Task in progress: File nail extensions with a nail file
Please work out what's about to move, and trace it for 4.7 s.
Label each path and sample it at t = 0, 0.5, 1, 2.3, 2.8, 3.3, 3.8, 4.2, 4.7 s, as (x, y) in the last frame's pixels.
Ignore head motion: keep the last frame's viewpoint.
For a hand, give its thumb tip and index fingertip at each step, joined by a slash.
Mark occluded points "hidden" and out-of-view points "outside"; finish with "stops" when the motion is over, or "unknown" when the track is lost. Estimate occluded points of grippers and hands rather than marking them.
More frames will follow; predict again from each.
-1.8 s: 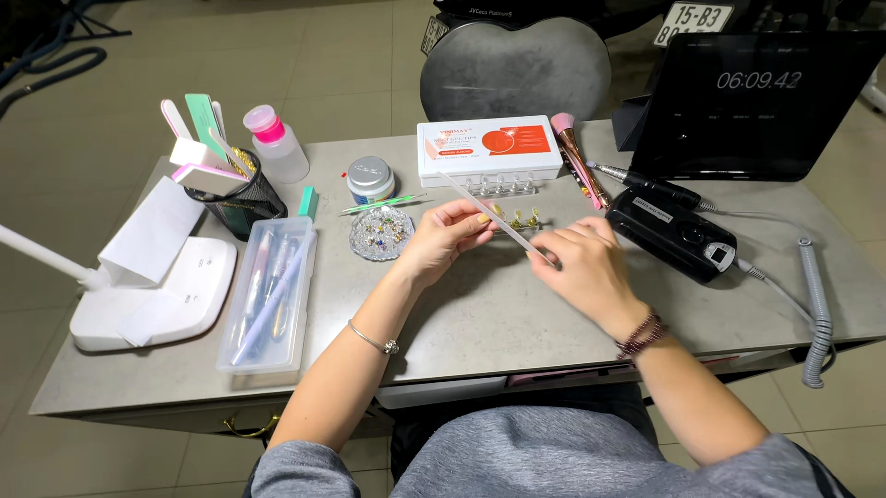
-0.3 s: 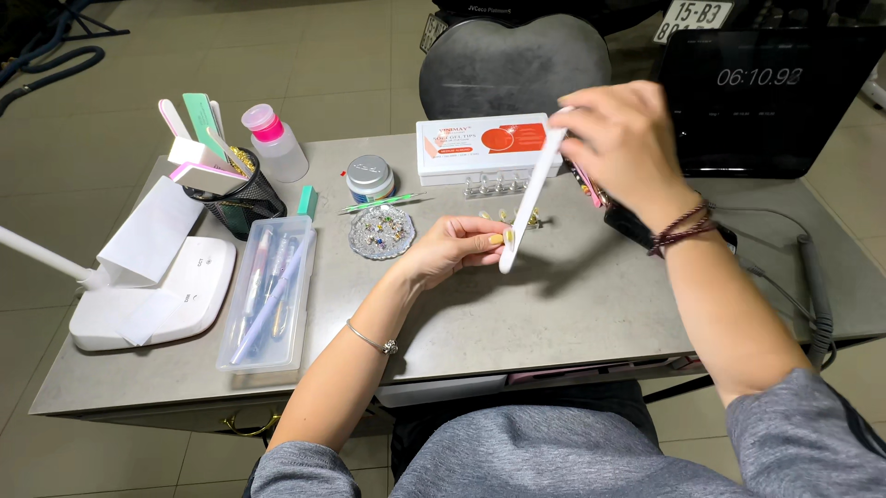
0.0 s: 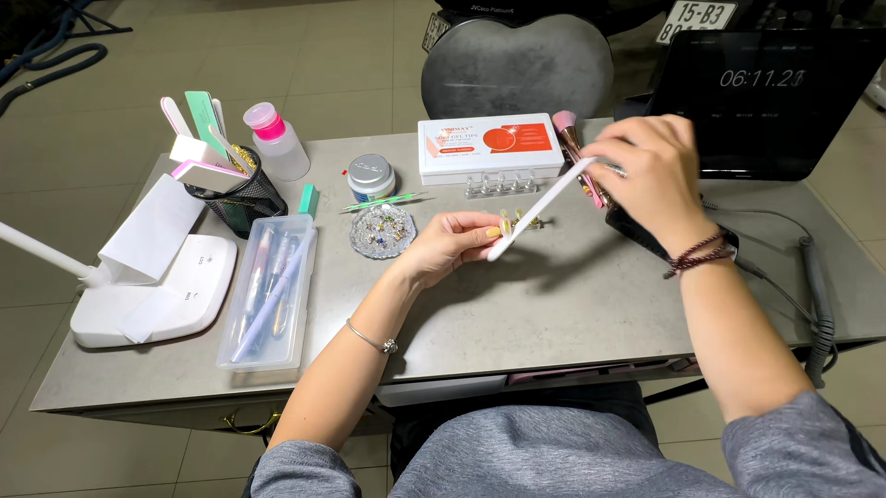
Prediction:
white nail file: (540, 208) (502, 221) (584, 208) (549, 157) (550, 156) (548, 160) (550, 160) (557, 134) (511, 197)
nail tip on gold stand: (504, 227) (497, 214) (467, 189) (471, 222) hidden hidden hidden hidden (475, 221)
nail tip on gold stand: hidden hidden (487, 222) (487, 222) (487, 222) (487, 224) (491, 213) (489, 209) (477, 199)
left hand: (499, 231)/(506, 221) (490, 215)/(495, 206) (462, 196)/(465, 184) (467, 233)/(469, 223) (490, 237)/(482, 220) (490, 235)/(488, 228) (495, 222)/(493, 212) (489, 212)/(494, 200) (485, 205)/(481, 190)
right hand: (590, 159)/(591, 155) (550, 257)/(546, 248) (602, 234)/(605, 232) (550, 210)/(548, 211) (548, 207)/(545, 210) (547, 211)/(542, 213) (548, 211)/(544, 212) (560, 194)/(560, 191) (556, 204)/(559, 200)

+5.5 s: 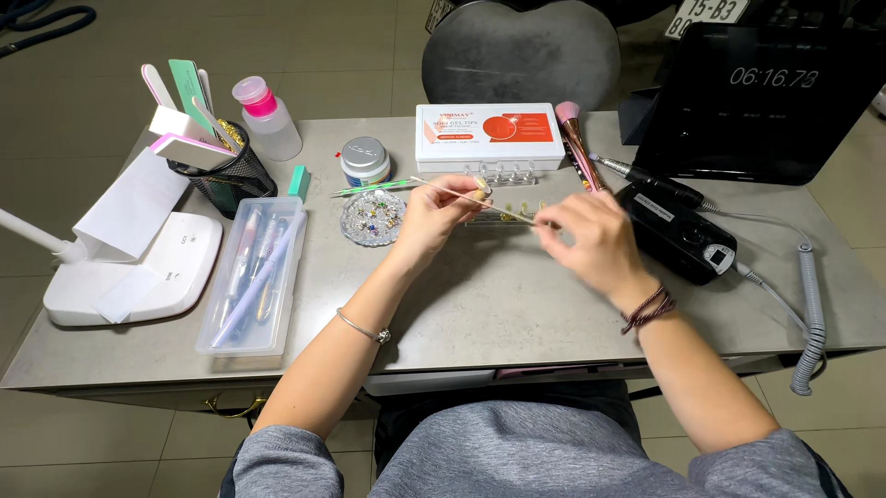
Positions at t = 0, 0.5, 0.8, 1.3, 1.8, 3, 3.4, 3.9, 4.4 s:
white nail file: (478, 202) (493, 202) (540, 204) (544, 171) (533, 210) (517, 150) (515, 154) (528, 134) (491, 206)
nail tip on gold stand: (482, 187) (494, 201) (496, 201) (510, 233) (509, 227) (505, 217) (505, 219) (505, 207) (489, 191)
left hand: (485, 194)/(483, 185) (496, 206)/(497, 197) (494, 208)/(497, 198) (502, 240)/(512, 239) (505, 236)/(511, 226) (500, 223)/(502, 211) (493, 222)/(501, 210) (500, 211)/(504, 198) (488, 198)/(487, 191)
right hand: (540, 222)/(538, 225) (518, 231)/(519, 225) (596, 201)/(593, 194) (583, 119)/(565, 111) (579, 155)/(574, 146) (507, 218)/(508, 219) (505, 222)/(507, 221) (539, 195)/(522, 197) (530, 229)/(531, 227)

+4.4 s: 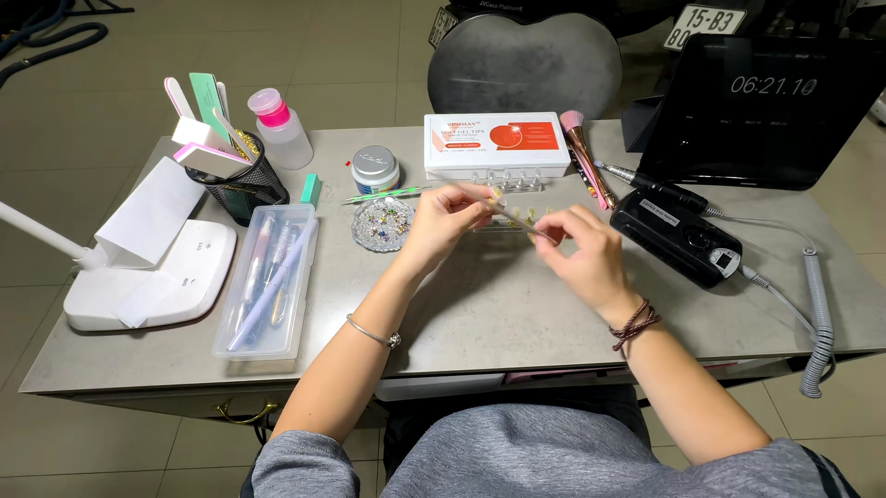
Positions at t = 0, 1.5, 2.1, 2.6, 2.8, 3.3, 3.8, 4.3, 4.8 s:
white nail file: (498, 210) (551, 174) (553, 206) (504, 210) (491, 198) (569, 235) (517, 221) (530, 227) (545, 224)
nail tip on gold stand: (496, 196) (516, 234) (512, 221) (501, 206) (500, 208) (498, 198) (498, 201) (502, 204) (506, 212)
left hand: (495, 203)/(494, 196) (511, 238)/(519, 233) (508, 230)/(513, 220) (500, 211)/(498, 204) (498, 211)/(498, 204) (498, 207)/(499, 198) (498, 206)/(499, 201) (500, 209)/(502, 204) (502, 221)/(509, 213)
right hand: (537, 233)/(537, 231) (583, 117)/(574, 114) (609, 173)/(603, 168) (555, 246)/(562, 253) (523, 242)/(532, 250) (593, 250)/(598, 256) (556, 253)/(566, 258) (568, 252)/(575, 252) (604, 226)/(606, 225)

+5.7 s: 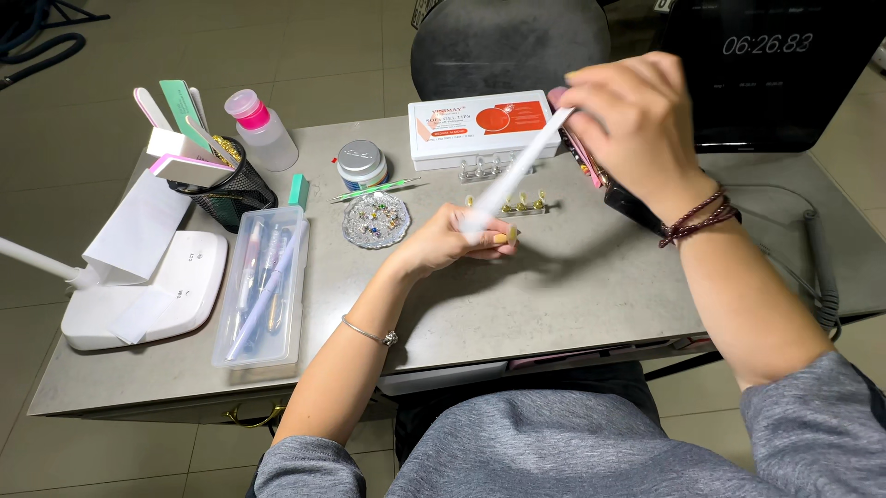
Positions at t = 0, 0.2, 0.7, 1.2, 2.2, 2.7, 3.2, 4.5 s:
white nail file: (516, 173) (499, 217) (490, 235) (523, 199) (545, 199) (489, 200) (589, 153) (528, 209)
nail tip on gold stand: (512, 234) (509, 228) (509, 227) (515, 243) (505, 215) (493, 199) (489, 191) (499, 206)
left hand: (504, 238)/(510, 241) (503, 231)/(511, 228) (499, 230)/(513, 231) (506, 243)/(518, 245) (502, 225)/(508, 216) (494, 204)/(493, 197) (488, 198)/(489, 190) (495, 213)/(502, 204)
right hand: (567, 102)/(564, 103) (554, 149)/(550, 153) (539, 181)/(539, 176) (525, 143)/(518, 147) (604, 157)/(599, 157) (535, 235)/(538, 235) (630, 204)/(629, 200) (590, 196)/(590, 194)

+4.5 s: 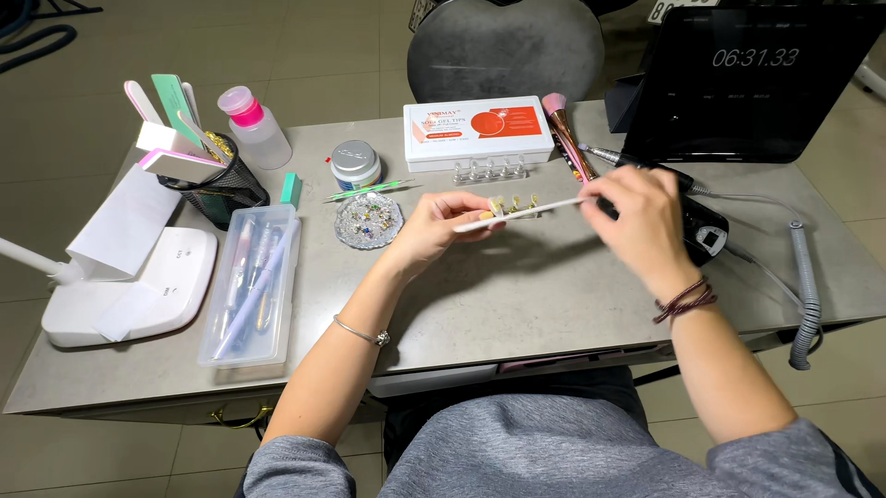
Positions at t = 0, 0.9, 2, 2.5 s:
white nail file: (523, 213) (514, 234) (512, 211) (533, 213)
nail tip on gold stand: (494, 209) (505, 236) (490, 201) (486, 194)
left hand: (491, 216)/(498, 207) (502, 243)/(509, 238) (488, 209)/(491, 199) (484, 202)/(486, 194)
right hand: (585, 202)/(585, 199) (525, 167)/(516, 161) (575, 222)/(576, 224) (591, 235)/(589, 227)

